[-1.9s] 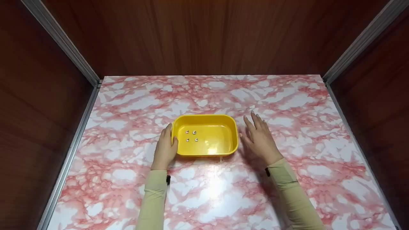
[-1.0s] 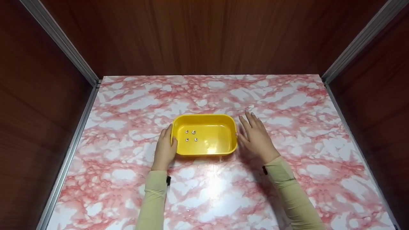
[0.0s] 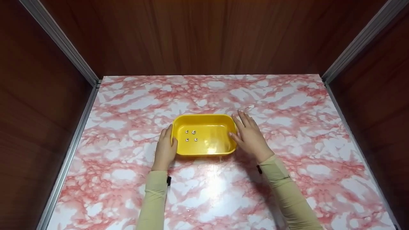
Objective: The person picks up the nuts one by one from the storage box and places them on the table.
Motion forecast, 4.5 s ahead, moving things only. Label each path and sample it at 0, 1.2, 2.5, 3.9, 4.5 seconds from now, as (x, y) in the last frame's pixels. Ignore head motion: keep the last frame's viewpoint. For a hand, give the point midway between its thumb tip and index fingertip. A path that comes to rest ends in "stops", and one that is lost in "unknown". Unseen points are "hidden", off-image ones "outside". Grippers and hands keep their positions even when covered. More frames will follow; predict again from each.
right hand: (234, 123) (231, 123) (224, 123) (217, 123) (213, 123)

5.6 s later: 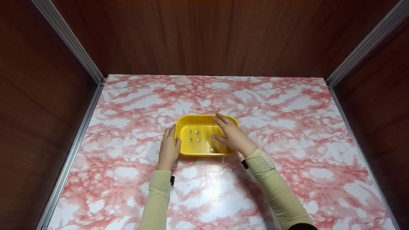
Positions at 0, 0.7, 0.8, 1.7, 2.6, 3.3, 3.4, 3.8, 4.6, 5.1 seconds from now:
right hand: (215, 124) (214, 126) (214, 126) (213, 125) (211, 122) (209, 119) (208, 119) (207, 118) (204, 120) (202, 121)

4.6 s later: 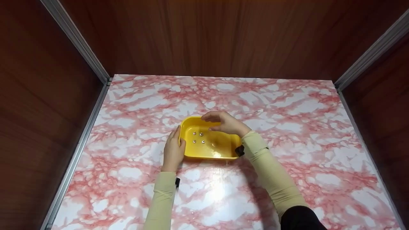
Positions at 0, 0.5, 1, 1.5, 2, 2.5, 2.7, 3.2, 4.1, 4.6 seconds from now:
right hand: (208, 122) (207, 123) (205, 125) (205, 127) (205, 129) (204, 130) (204, 130) (204, 132) stops

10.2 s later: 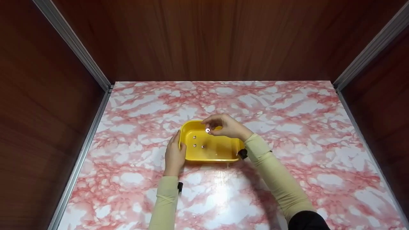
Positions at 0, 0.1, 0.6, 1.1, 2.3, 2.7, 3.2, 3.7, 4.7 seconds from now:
small silver metal nut: (208, 130) (208, 130) (211, 131) (216, 131) (228, 133) (233, 133) (240, 136) (245, 138) (252, 143)
right hand: (209, 127) (209, 126) (212, 126) (217, 127) (228, 129) (234, 129) (241, 131) (246, 133) (253, 138)

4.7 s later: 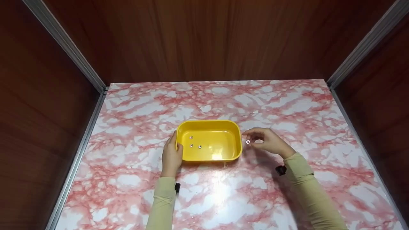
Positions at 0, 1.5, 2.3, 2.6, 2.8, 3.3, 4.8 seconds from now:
small silver metal nut: (248, 142) (248, 154) stops
right hand: (249, 137) (250, 150) (250, 151) (250, 151) (249, 152) (249, 153) (251, 150)

